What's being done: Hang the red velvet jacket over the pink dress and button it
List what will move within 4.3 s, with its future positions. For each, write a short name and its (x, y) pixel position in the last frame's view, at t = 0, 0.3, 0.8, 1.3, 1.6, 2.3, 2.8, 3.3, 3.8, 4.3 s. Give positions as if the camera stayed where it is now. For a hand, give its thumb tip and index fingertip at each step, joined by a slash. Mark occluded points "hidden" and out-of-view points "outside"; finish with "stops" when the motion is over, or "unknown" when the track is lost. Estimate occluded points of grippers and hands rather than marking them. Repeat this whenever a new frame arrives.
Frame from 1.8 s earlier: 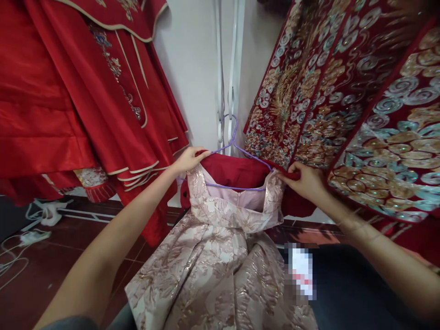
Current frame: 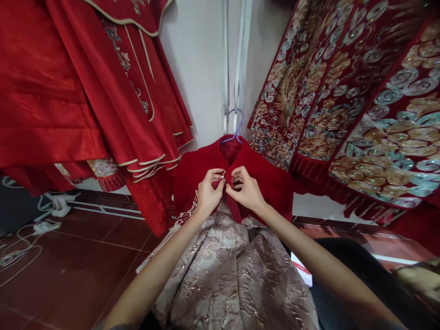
red velvet jacket: (234, 167) (231, 167) (231, 167) (233, 167) (233, 168) (233, 169) (232, 174) (232, 175) (231, 178) (232, 179)
left hand: (225, 181)/(225, 172) (224, 182)/(223, 181) (232, 184)/(230, 182) (232, 183)/(233, 183) (232, 183)/(233, 186) (231, 196)/(230, 182) (211, 214)/(211, 199) (228, 213)/(231, 207) (264, 250)/(265, 239) (237, 223)/(242, 222)
right hand: (228, 187)/(233, 178) (231, 183)/(232, 178) (233, 181)/(235, 177) (235, 183)/(240, 174) (236, 183)/(240, 174) (235, 197)/(244, 177) (250, 202)/(251, 193) (247, 192)/(248, 188) (247, 185)/(252, 182) (235, 211)/(237, 198)

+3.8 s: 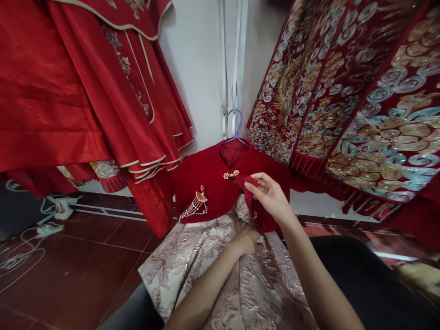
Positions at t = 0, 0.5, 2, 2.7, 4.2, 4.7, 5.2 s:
left hand: (265, 248)/(265, 237) (238, 221)/(242, 221) (210, 194)/(207, 188) (208, 192)/(208, 190) (217, 216)/(213, 210) (212, 213)/(211, 210) (214, 214)/(212, 211)
right hand: (247, 183)/(251, 180) (235, 209)/(237, 196) (212, 192)/(216, 188) (212, 188)/(213, 187) (226, 219)/(224, 216) (217, 207)/(216, 206) (217, 209)/(217, 210)

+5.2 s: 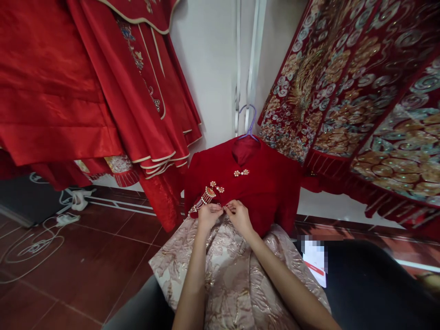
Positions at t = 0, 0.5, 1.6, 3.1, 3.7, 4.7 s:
red velvet jacket: (241, 182) (241, 181) (240, 183) (243, 182) (254, 183) (244, 156)
left hand: (223, 211)/(221, 208) (222, 211)/(222, 208) (223, 211)/(222, 210) (231, 185)/(235, 183) (246, 176)/(248, 176) (195, 155)/(196, 150)
right hand: (227, 207)/(227, 208) (227, 208)/(227, 208) (233, 215)/(229, 209) (244, 227)/(246, 222) (261, 229)/(262, 223) (274, 163)/(281, 149)

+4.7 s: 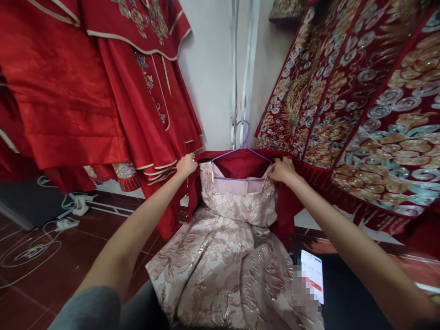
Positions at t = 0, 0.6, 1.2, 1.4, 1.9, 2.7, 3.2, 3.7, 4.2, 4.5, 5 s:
red velvet jacket: (239, 166) (186, 210) stops
pink brocade dress: (232, 252) (233, 258) (236, 252) (235, 253) (234, 256) (238, 265) (236, 265) (237, 261) (234, 254) stops
left hand: (194, 164)/(195, 159) (193, 193)/(195, 185) (208, 162)/(210, 158) (207, 164)/(209, 165) (201, 185)/(196, 186) (245, 202)/(243, 204) (246, 202)/(245, 205) (249, 192)/(250, 196) (186, 176)/(188, 176) (191, 171)/(193, 172) (214, 158)/(214, 159)
right hand: (267, 173)/(275, 160) (278, 188)/(281, 186) (290, 176)/(285, 175) (291, 178)/(289, 176) (296, 207)/(298, 210) (304, 207)/(296, 199) (308, 191)/(304, 183) (268, 162)/(267, 158) (269, 159)/(269, 162) stops

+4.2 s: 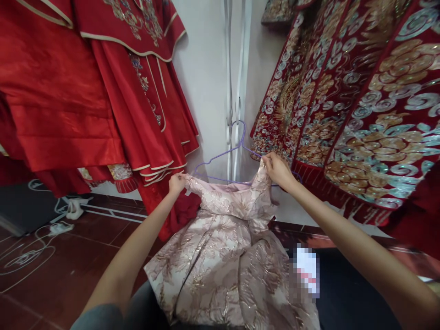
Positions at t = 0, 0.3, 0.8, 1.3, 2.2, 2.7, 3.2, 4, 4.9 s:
red velvet jacket: (184, 209) (184, 209) (184, 209) (181, 212) (220, 179) (220, 174) (230, 169) (237, 176) (236, 170)
pink brocade dress: (231, 252) (232, 253) (233, 254) (232, 250) (230, 249) (228, 240) (227, 245) (229, 266) (229, 266)
left hand: (183, 176)/(186, 176) (189, 172)/(191, 172) (211, 158)/(211, 159) (199, 191)/(192, 188) (205, 165)/(206, 160) (205, 153)/(202, 154) (204, 152)/(201, 154) (204, 156)/(200, 154) (193, 176)/(193, 179)

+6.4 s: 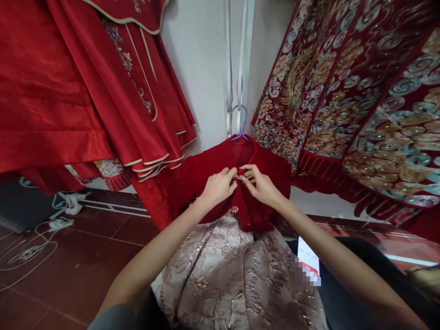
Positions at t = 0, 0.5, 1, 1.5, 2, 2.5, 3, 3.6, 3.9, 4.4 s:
left hand: (235, 182)/(236, 180) (240, 183)/(239, 183) (242, 183)/(240, 185) (243, 181)/(242, 182) (228, 216)/(232, 199) (234, 210)/(239, 200) (214, 197)/(210, 191) (216, 194)/(212, 189) (219, 195)/(214, 190) (219, 193)/(217, 189)
right hand: (243, 180)/(241, 170) (246, 179)/(242, 167) (247, 181)/(244, 166) (246, 180)/(242, 165) (240, 210)/(244, 193) (221, 205)/(221, 202) (223, 197)/(221, 187) (222, 192)/(219, 189) (223, 193)/(218, 190) (222, 190)/(219, 186)

